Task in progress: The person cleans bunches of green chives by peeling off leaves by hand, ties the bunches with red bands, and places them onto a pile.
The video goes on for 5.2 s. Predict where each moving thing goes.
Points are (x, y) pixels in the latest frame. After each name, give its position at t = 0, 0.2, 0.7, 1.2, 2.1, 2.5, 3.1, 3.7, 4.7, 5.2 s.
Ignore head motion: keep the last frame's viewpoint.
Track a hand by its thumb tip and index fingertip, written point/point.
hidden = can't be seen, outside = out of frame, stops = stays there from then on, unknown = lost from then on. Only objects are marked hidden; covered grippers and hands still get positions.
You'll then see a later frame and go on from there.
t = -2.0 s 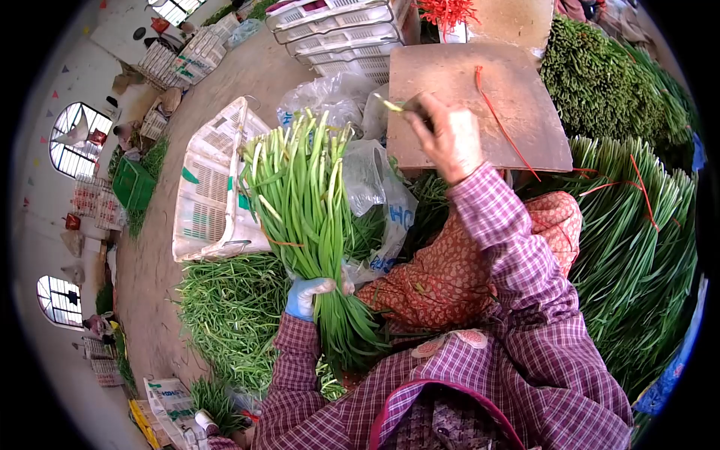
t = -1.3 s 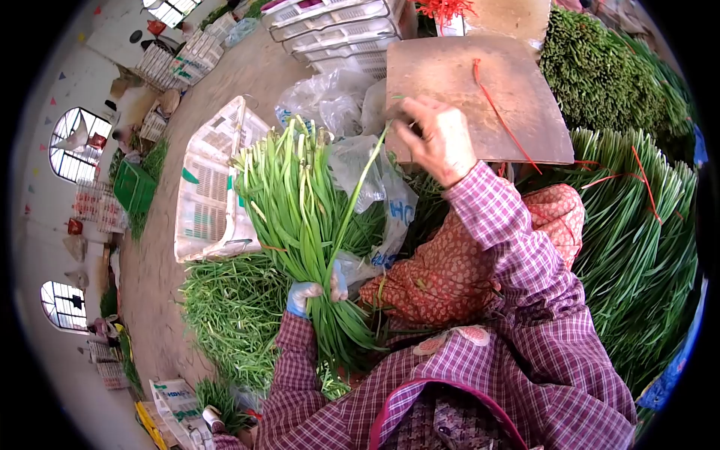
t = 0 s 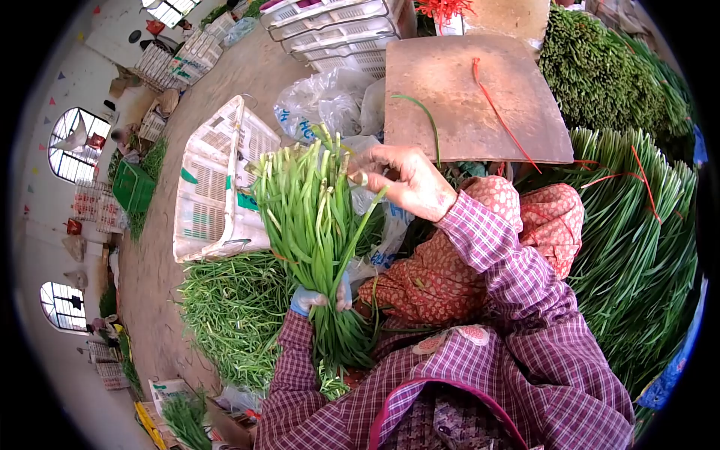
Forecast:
left hand: (318, 300)/(341, 293) (319, 302)/(339, 293) (320, 303)/(340, 289) (312, 313)/(331, 301) (312, 314)/(334, 305) (310, 311)/(328, 299) (313, 306)/(332, 297) (329, 290)/(345, 277) (327, 297)/(352, 287) (326, 294)/(345, 288)
right hand: (361, 183)/(357, 168) (357, 190)/(357, 175) (357, 189)/(358, 174) (374, 164)/(369, 132) (375, 91)/(363, 96) (400, 122)/(386, 98) (403, 120)/(393, 109) (347, 212)/(354, 193) (405, 132)/(413, 129) (441, 142)/(447, 131)

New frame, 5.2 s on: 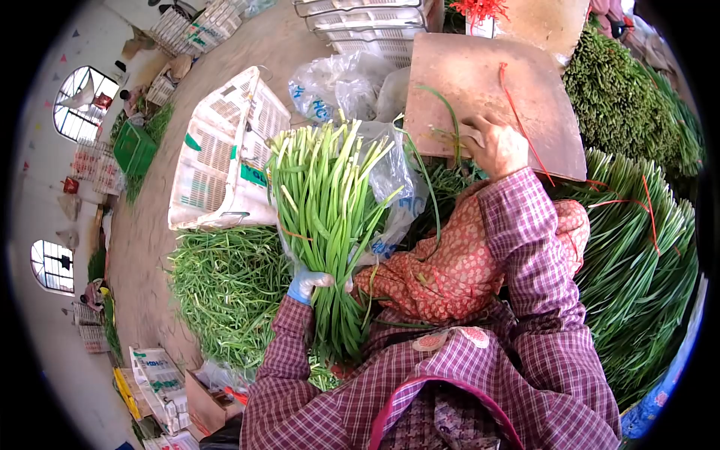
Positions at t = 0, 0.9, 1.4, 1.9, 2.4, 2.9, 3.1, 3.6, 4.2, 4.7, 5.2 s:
bunch of green chives: (326, 219) (344, 217) (310, 223) (332, 229) (344, 226) (353, 225) (352, 222) (341, 203) (312, 193) (315, 194) (328, 190)
left hand: (327, 278)/(346, 275) (342, 276)/(356, 257) (319, 279)/(332, 266) (340, 290)/(358, 263) (350, 290)/(362, 281) (364, 286)/(354, 244) (351, 282)/(335, 241) (329, 251)/(316, 224) (301, 236)/(276, 206) (300, 231)/(273, 195) (299, 228)/(285, 183)
right hand: (464, 140)/(471, 129) (412, 127)/(416, 121) (479, 155)/(489, 149) (363, 226)/(359, 215) (414, 180)/(410, 155) (369, 168)/(378, 154) (424, 114)/(436, 110) (366, 176)/(391, 171) (456, 160)/(464, 151) (444, 124)/(455, 126) (372, 162)/(394, 156)

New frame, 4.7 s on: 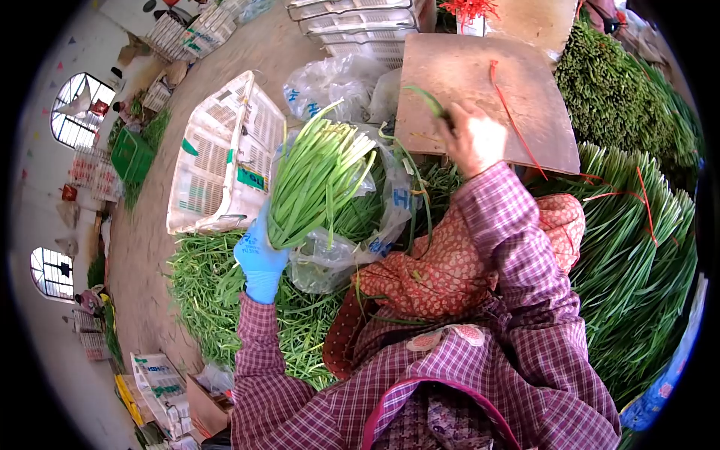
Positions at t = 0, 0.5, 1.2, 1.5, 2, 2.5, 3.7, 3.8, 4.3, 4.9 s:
bunch of green chives: (309, 193) (322, 190) (324, 195) (315, 193) (333, 202) (295, 185) (324, 199) stops
left hand: (296, 231)/(268, 195) (295, 228)/(279, 183) (283, 232)/(283, 185) (271, 239)/(267, 194) (279, 233)/(296, 185) (272, 230)/(253, 195) (329, 249)/(314, 219) (329, 249)/(314, 220) stops
right hand: (433, 121)/(445, 123) (364, 160)/(385, 154) (376, 161)/(376, 151) (453, 135)/(457, 128) (354, 168)/(359, 157) (446, 145)/(452, 144) (380, 172)/(380, 161) (384, 172)/(385, 162) (389, 174)/(392, 164) (393, 182)/(389, 169)

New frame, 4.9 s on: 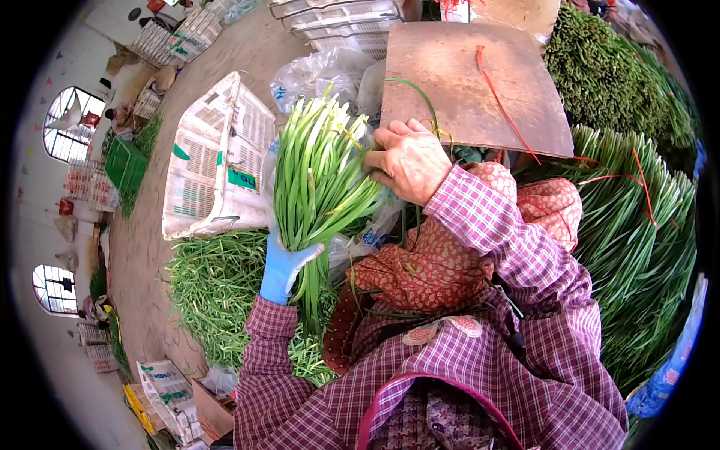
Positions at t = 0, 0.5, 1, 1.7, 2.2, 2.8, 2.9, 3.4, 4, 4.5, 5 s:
bunch of green chives: (316, 193) (322, 201) (330, 204) (325, 206) (331, 211) (339, 211) (338, 211) (338, 212) (339, 213) (330, 217) (342, 215)
left hand: (322, 243)/(308, 220) (320, 254)/(297, 220) (326, 260)/(307, 225) (324, 264)/(306, 228) (323, 267)/(296, 230) (332, 268)/(307, 230) (330, 269)/(308, 234) (333, 269)/(320, 236) (333, 269)/(321, 233) (326, 274)/(313, 239) (339, 273)/(329, 237)
right hand: (379, 175)/(374, 162) (381, 137)/(390, 133) (369, 156)/(377, 135) (384, 173)/(392, 159) (426, 120)/(427, 119) (354, 145)/(368, 138) (376, 120)/(388, 117) (372, 160)/(377, 144) (371, 180)/(369, 161) (460, 115)/(463, 105) (359, 168)/(363, 157)

